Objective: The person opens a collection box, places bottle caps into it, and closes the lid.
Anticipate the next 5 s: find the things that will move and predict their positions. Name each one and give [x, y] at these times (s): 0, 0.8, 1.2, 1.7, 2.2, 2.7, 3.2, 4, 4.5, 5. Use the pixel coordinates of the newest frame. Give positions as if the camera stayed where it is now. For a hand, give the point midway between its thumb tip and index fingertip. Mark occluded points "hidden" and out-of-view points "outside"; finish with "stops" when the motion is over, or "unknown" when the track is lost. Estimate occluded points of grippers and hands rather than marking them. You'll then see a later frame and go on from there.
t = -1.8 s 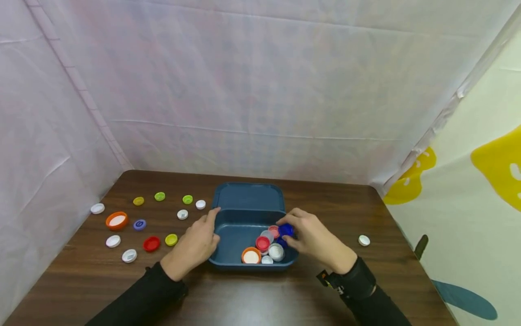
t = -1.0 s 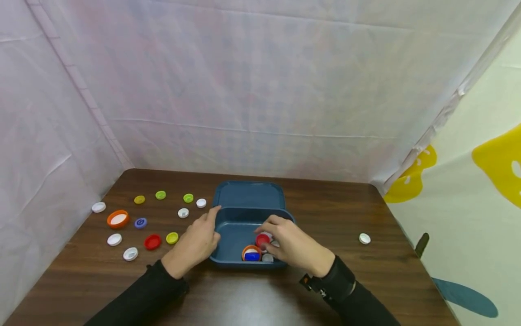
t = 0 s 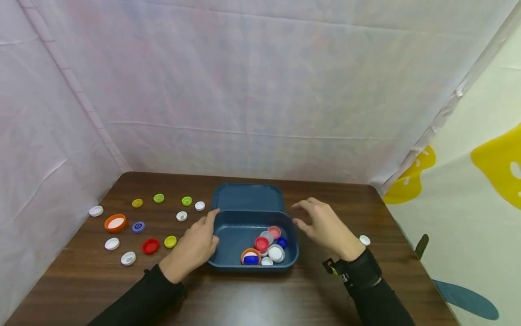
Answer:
white bottle cap: [365, 240] [364, 241] [364, 242] [349, 235] [334, 229] [318, 222] [282, 229] [283, 241] stops
right hand: [290, 216] [335, 215] [350, 224] [348, 232] [337, 229] [310, 220] [275, 228] [284, 222] [289, 222] [286, 228]

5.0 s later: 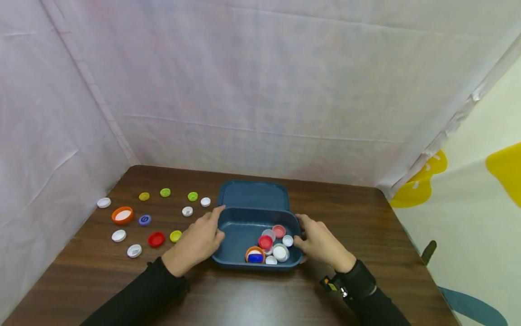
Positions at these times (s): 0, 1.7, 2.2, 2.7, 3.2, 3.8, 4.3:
white bottle cap: [103, 202] hidden hidden [122, 201] [158, 196] [219, 214] [236, 239]

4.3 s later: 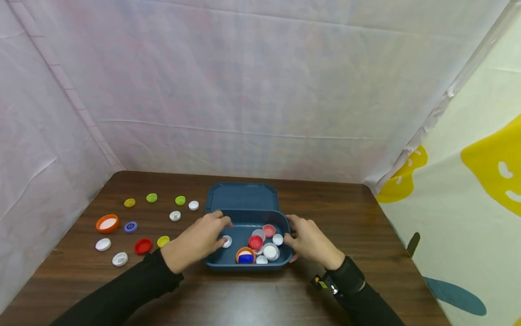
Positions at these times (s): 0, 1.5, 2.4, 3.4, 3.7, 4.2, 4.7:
white bottle cap: [194, 206] [194, 206] [195, 205] [229, 239] [228, 254] [227, 259] [227, 259]
left hand: [228, 236] [194, 208] [200, 206] [233, 242] [235, 245] [225, 221] [200, 201]

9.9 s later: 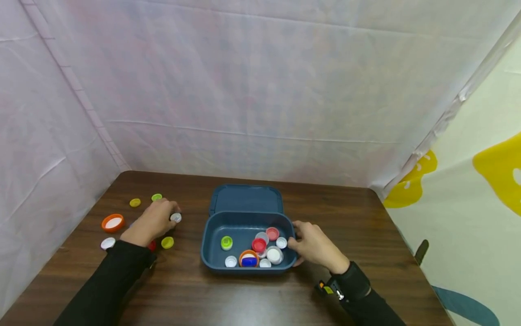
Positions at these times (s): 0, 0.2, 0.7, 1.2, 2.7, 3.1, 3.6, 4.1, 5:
white bottle cap: [176, 217] [176, 217] [180, 216] [192, 212] [235, 250] stops
left hand: [176, 219] [180, 219] [183, 218] [197, 215] [225, 230] [203, 215] [159, 208] [128, 214] [123, 218]

